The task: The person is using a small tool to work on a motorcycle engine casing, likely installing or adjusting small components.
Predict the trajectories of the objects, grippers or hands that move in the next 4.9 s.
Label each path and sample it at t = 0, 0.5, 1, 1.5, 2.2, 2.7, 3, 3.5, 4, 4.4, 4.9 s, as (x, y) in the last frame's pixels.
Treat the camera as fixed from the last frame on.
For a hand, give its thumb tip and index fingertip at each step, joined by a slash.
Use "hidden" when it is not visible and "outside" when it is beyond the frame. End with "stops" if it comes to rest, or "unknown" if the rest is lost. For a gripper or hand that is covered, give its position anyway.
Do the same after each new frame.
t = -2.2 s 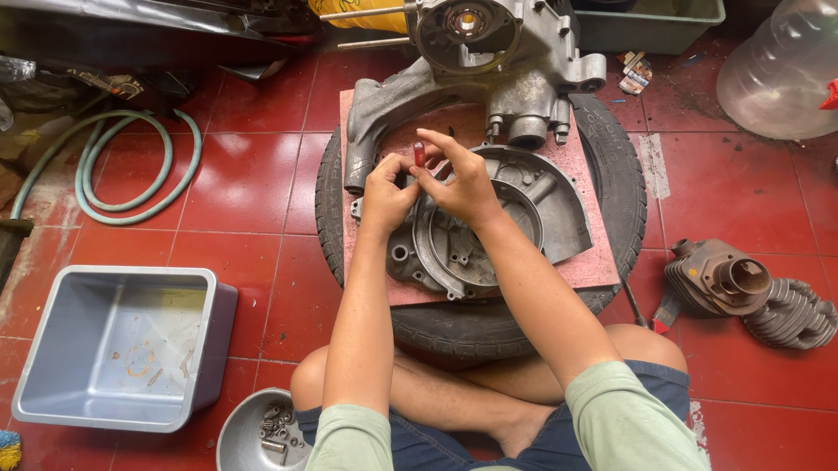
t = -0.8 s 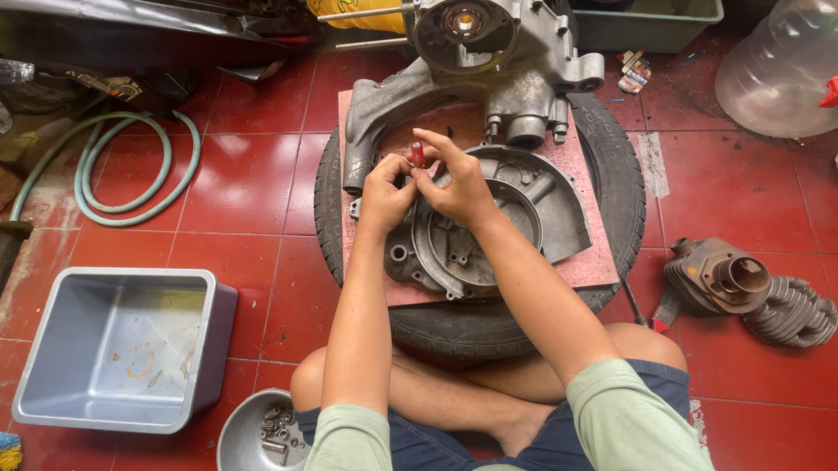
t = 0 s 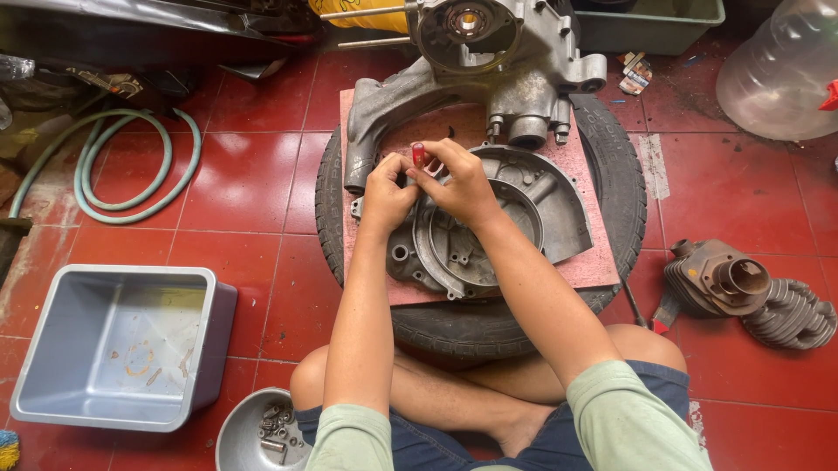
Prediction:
red-handled screwdriver: (418, 160) (418, 159) (421, 162) (420, 161) (421, 163) (432, 159) (498, 132) (515, 144) (511, 140) (495, 116) (479, 127)
left hand: (422, 178)/(417, 178) (421, 178)/(418, 177) (420, 183)/(419, 176) (417, 184)/(417, 180) (418, 183)/(417, 180) (415, 188)/(421, 178) (410, 187)/(419, 178) (405, 199)/(413, 187) (428, 170)/(428, 163) (463, 156)/(471, 144) (466, 154)/(480, 139)
right hand: (409, 170)/(412, 146) (408, 171)/(410, 138) (414, 177)/(415, 131) (414, 176)/(419, 141) (412, 174)/(416, 151) (422, 166)/(422, 135) (485, 140)/(499, 114) (504, 149)/(516, 132) (497, 145)/(512, 128) (480, 128)/(491, 109) (470, 140)/(480, 124)

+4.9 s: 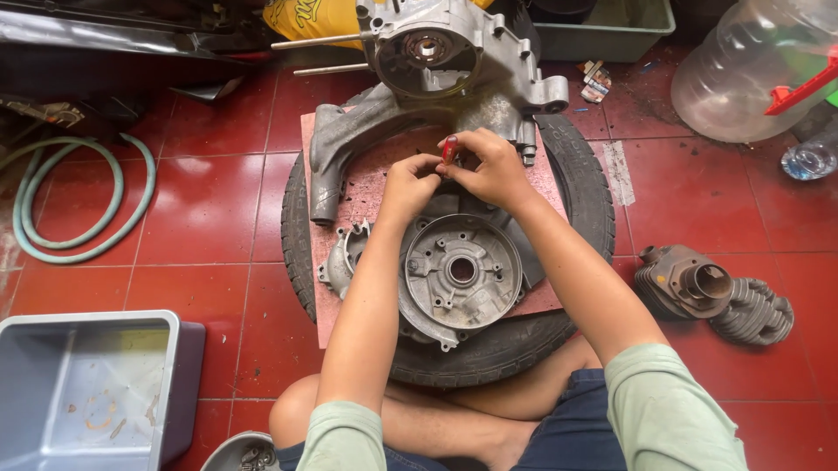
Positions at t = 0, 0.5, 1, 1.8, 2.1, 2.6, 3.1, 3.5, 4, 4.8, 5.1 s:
red-handled screwdriver: (448, 157) (450, 159) (451, 159) (458, 153) (461, 150) stops
right hand: (440, 170)/(448, 155) (442, 175)/(443, 149) (442, 172)/(445, 156) (444, 175)/(452, 158) (442, 169)/(444, 138) (443, 170)/(446, 151) (443, 168)/(447, 151) (444, 168)/(448, 135) (448, 162)/(447, 126) (446, 168)/(449, 145) (447, 161)/(447, 135)

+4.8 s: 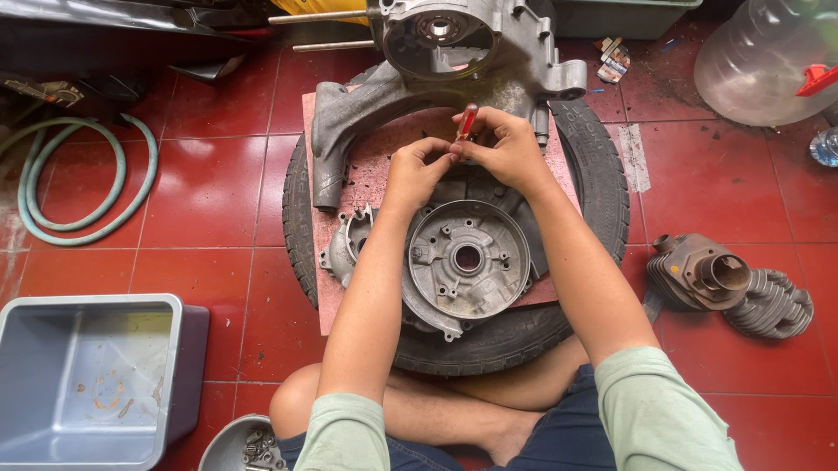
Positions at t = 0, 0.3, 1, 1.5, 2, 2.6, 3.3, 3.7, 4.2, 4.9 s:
right hand: (451, 148)/(455, 123) (452, 140)/(453, 113) (451, 150)/(456, 116) (454, 141)/(454, 101) (452, 145)/(458, 104) (451, 139)/(451, 113) (452, 142)/(450, 110) (453, 145)/(456, 109) (453, 144)/(456, 122) (453, 142)/(452, 106)

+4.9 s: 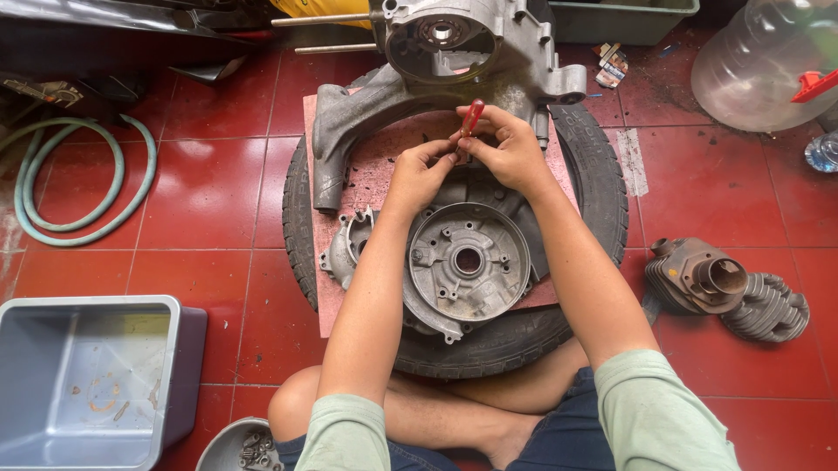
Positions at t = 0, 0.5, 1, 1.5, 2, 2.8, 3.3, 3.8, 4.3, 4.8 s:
red-handled screwdriver: (469, 127) (466, 132) (471, 134) (475, 133) (509, 120) (552, 177) (568, 182) (563, 195) (569, 194) (550, 202)
grey crankcase half with round recess: (456, 255) (456, 255) (456, 255) (456, 255) (456, 255) (456, 255) (453, 257) (448, 261) (433, 261) (430, 263)
left hand: (455, 159)/(461, 148) (460, 163)/(460, 153) (459, 164)/(461, 152) (457, 165)/(462, 152) (454, 151)/(461, 149) (464, 198)/(455, 181) (503, 275)/(456, 224) (507, 242)/(491, 205) (522, 213)/(536, 204) (530, 216)/(530, 215)
right hand: (455, 145)/(454, 110) (455, 147)/(459, 128) (453, 154)/(457, 127) (460, 148)/(461, 122) (491, 126)/(493, 105) (538, 179)/(544, 172) (560, 176)/(563, 176) (552, 189)/(554, 189) (551, 199)/(562, 203) (537, 205)/(555, 191)

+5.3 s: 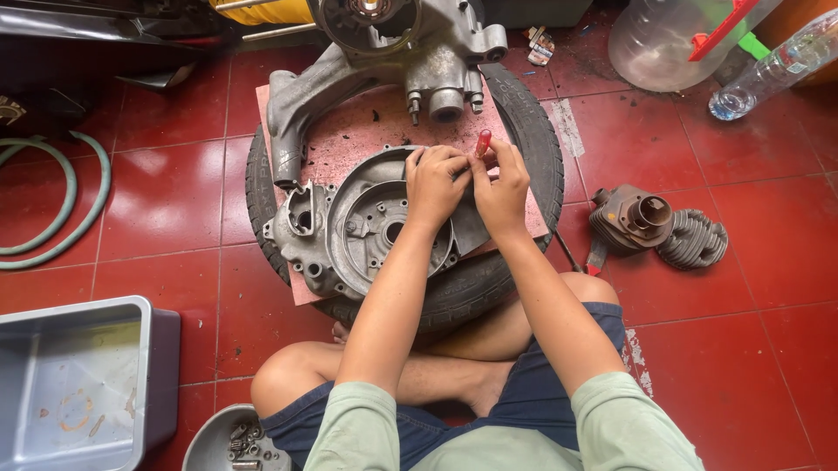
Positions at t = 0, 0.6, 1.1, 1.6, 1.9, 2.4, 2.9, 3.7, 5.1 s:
left hand: (473, 170)/(471, 169) (472, 171)/(470, 168) (474, 171)/(476, 161) (474, 172)/(474, 168) (474, 170)/(473, 166) (475, 170)/(475, 165) (474, 170)/(473, 169) (474, 172)/(473, 168) (409, 152)/(412, 142)

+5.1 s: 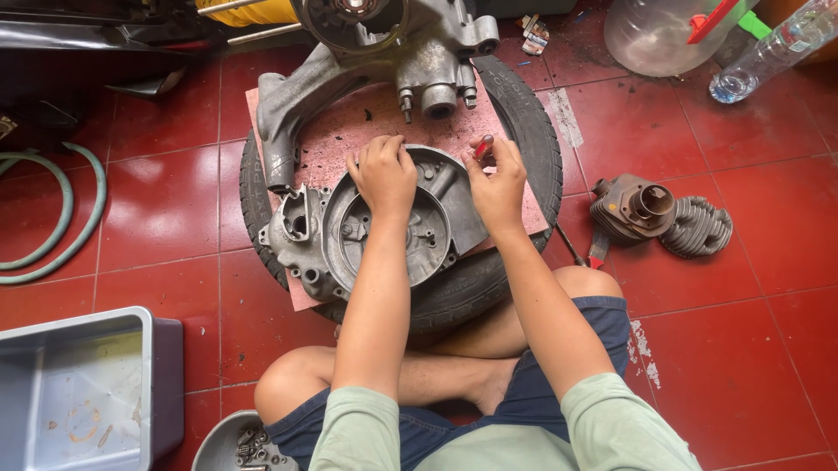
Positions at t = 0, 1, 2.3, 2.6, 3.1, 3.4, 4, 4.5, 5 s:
left hand: (401, 149)/(404, 140) (369, 162)/(360, 160) (363, 168)/(354, 168) stops
right hand: (465, 155)/(473, 145) (473, 151)/(494, 138) (463, 155)/(478, 141) (470, 150)/(472, 133) (475, 148)/(471, 134) (469, 138)/(474, 124) (472, 147)/(475, 139) (480, 150)/(466, 135) (475, 147)/(468, 127)

